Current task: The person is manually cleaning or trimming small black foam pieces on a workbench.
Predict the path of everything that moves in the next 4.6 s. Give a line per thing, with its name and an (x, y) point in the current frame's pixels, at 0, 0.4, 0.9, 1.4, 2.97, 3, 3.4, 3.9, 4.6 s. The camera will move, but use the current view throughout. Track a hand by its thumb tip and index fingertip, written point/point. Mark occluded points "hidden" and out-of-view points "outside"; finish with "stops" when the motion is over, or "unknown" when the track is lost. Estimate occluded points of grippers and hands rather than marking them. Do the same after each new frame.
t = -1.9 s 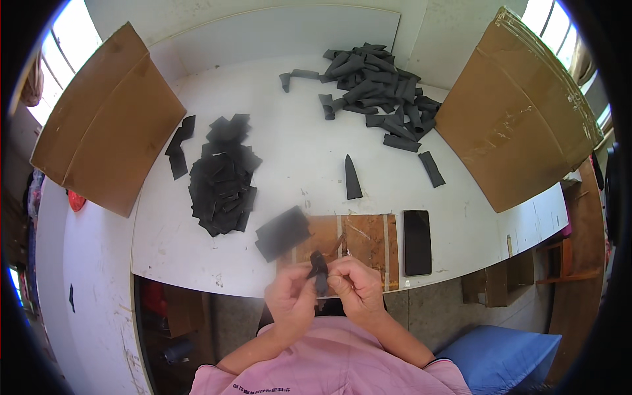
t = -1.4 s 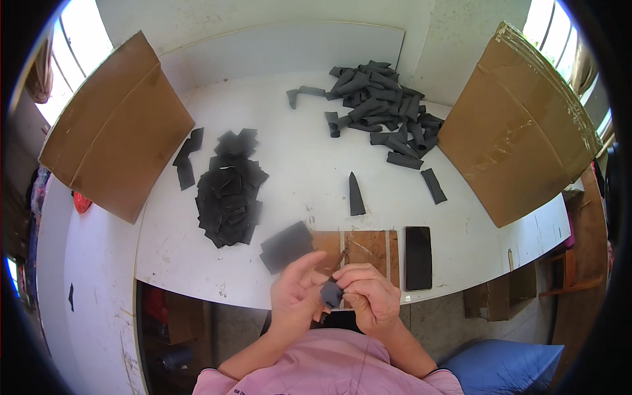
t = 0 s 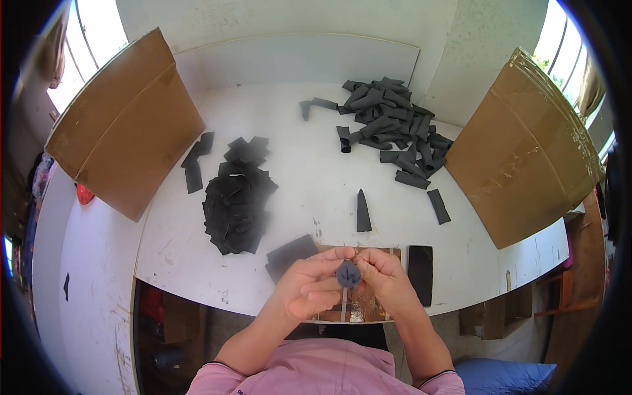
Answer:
black fabric sleeve: (348, 275) (351, 280) (352, 275) (330, 263) hidden hidden hidden hidden hidden
black fabric sleeve: (293, 259) (293, 259) (293, 259) hidden (295, 255) (294, 256) (292, 270) (308, 283) (288, 283)
left hand: (334, 263)/(349, 248) (335, 267)/(353, 251) (344, 282)/(347, 261) (321, 271)/(322, 267) (280, 275)/(268, 255) (277, 270)/(264, 252) (278, 281)/(275, 282) (286, 302)/(289, 292) (292, 297)/(293, 295)
right hand: (357, 262)/(356, 274) (355, 249)/(352, 262) (349, 266)/(347, 267) (340, 281)/(352, 265) (350, 292)/(343, 304) (345, 296)/(338, 308) (308, 292)/(305, 303) (307, 276)/(304, 276) (300, 302)/(302, 293)

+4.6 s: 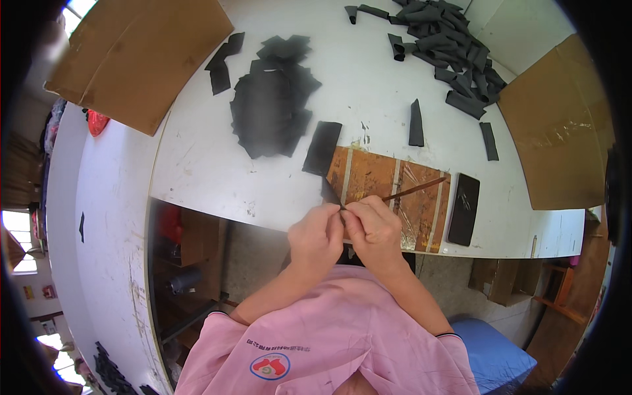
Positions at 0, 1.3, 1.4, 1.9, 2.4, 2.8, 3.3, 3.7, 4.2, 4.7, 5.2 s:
black fabric sleeve: (332, 196) (411, 216) (421, 222) (406, 181) (422, 184) (404, 184) (414, 189) (411, 180) (420, 183) (408, 181) (523, 85)
left hand: (335, 213)/(337, 210) (394, 216)/(394, 208) (404, 213)/(402, 204) (381, 169)/(401, 156) (398, 172)/(414, 153) (384, 171)/(399, 156) (405, 190)/(409, 170) (398, 187)/(399, 178) (427, 195)/(425, 188) (389, 164)/(398, 165) (325, 167)/(323, 147)
right hand: (344, 219)/(349, 208) (412, 222)/(415, 223) (423, 217)/(425, 219) (414, 173)/(410, 186) (418, 166)/(413, 181) (403, 173)/(401, 187) (412, 178)/(407, 185) (395, 197)/(409, 197) (393, 199)/(398, 195) (390, 197)/(404, 200) (490, 105)/(465, 125)

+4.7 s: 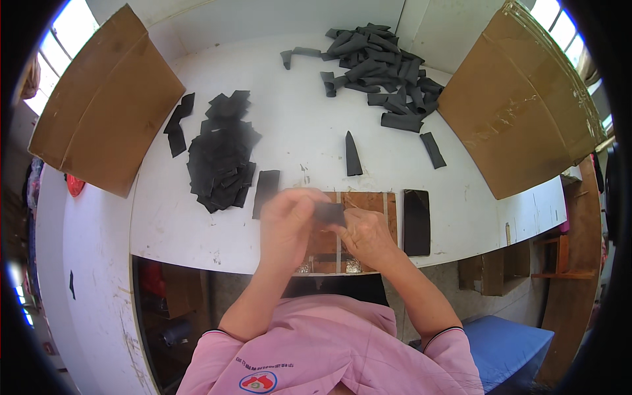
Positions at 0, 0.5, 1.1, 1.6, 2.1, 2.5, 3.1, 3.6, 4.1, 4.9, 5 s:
black fabric sleeve: (329, 213) (428, 89) hidden hidden hidden hidden hidden hidden hidden hidden hidden
black fabric sleeve: (266, 193) (266, 192) (296, 219) (311, 279) (305, 285) (291, 236) (311, 221) (321, 263) (332, 246) (332, 208) (324, 208)
left hand: (303, 203)/(316, 201) (271, 212)/(267, 194) (287, 251)/(287, 248) (276, 238)/(287, 234) (293, 272)/(297, 268) (290, 258)/(290, 256) (302, 256)/(298, 243) (313, 270)/(320, 246) (324, 249)/(325, 239) (315, 200)/(331, 184) (306, 200)/(324, 185)
right hand: (329, 229)/(344, 228) (400, 120)/(381, 147) (295, 239)/(302, 230) (312, 277)/(331, 272) (308, 284)/(322, 278) (311, 263)/(319, 243) (316, 252)/(320, 251) (326, 243)/(326, 251) (336, 251)/(345, 247) (346, 194)/(345, 208) (336, 199)/(339, 213)

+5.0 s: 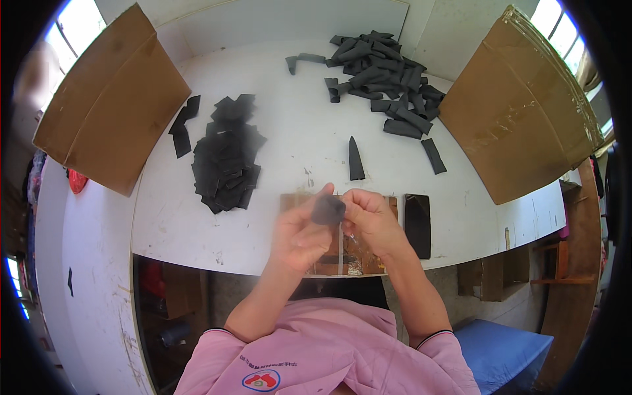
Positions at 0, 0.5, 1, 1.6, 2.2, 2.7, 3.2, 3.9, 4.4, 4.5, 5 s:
black fabric sleeve: (328, 209) (341, 218) (352, 210) (357, 218) (339, 203) hidden hidden hidden hidden hidden hidden
left hand: (310, 202)/(328, 187) (334, 216)/(338, 205) (365, 221)/(363, 217) (363, 217)/(362, 210) (310, 195)/(319, 192) (337, 287)/(361, 285) outside outside outside outside outside
right hand: (340, 201)/(342, 216) (349, 212)/(353, 209) (341, 230)/(341, 218) (339, 231)/(342, 228) (336, 223)/(346, 225) (362, 217)/(357, 231) (348, 238)/(355, 241) (348, 234)/(354, 238) (353, 234)/(358, 237) (356, 234)/(362, 238) (342, 236)/(350, 241)

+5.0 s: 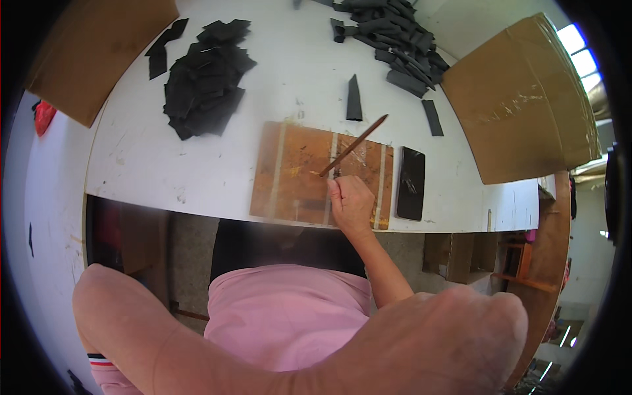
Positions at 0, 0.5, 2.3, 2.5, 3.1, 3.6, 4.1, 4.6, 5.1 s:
flat black fabric piece: (158, 44) (158, 44) (158, 44) (158, 44) (158, 44) (158, 44) (169, 36) hidden hidden
flat black fabric piece: (177, 29) (177, 29) (177, 29) (177, 29) (177, 29) (177, 29) (177, 29) (235, 8) (242, 11)
bunch of flat black fabric pieces: (224, 34) (224, 34) (224, 34) (224, 34) (224, 34) (224, 34) (224, 34) (233, 32) (239, 32)
left hand: (497, 385)/(462, 378) (433, 375)/(427, 375) (274, 231)/(277, 228) (275, 229)/(276, 228) (264, 248)/(263, 252) (155, 64)/(152, 57) (172, 45)/(167, 42) (227, 38)/(222, 36) (228, 39)/(232, 35)

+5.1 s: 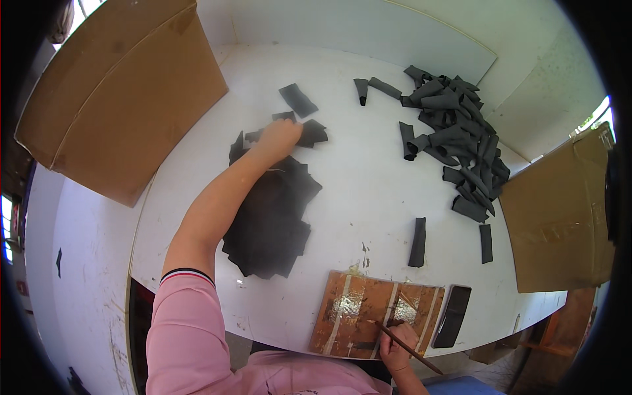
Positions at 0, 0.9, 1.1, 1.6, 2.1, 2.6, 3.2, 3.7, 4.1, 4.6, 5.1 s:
flat black fabric piece: (298, 100) (298, 100) (298, 100) (301, 99) (326, 140) (319, 184) hidden hidden hidden hidden hidden
bunch of flat black fabric pieces: (299, 131) (341, 293) stops
black fabric sleeve: hidden hidden hidden hidden hidden hidden (306, 298) (361, 377) (392, 368) (388, 370) (384, 367)
left hand: (286, 135)/(291, 130) (312, 294)/(341, 298) (302, 225)/(329, 210) (312, 120)/(316, 100) (316, 144)/(316, 141) (308, 189)/(310, 184) (305, 309)/(306, 304) (355, 374)/(355, 374) (366, 380)/(364, 375) (366, 373)/(367, 372) (361, 370)/(362, 369)
right hand: (384, 331)/(389, 336) (382, 325)/(387, 332) (382, 326)/(387, 334) (382, 330)/(386, 335) (383, 329)/(387, 334) (382, 324)/(386, 331) (387, 321)/(390, 327) (365, 389)/(375, 360) (384, 371)/(394, 373) (380, 376)/(388, 374) (376, 375)/(383, 372)

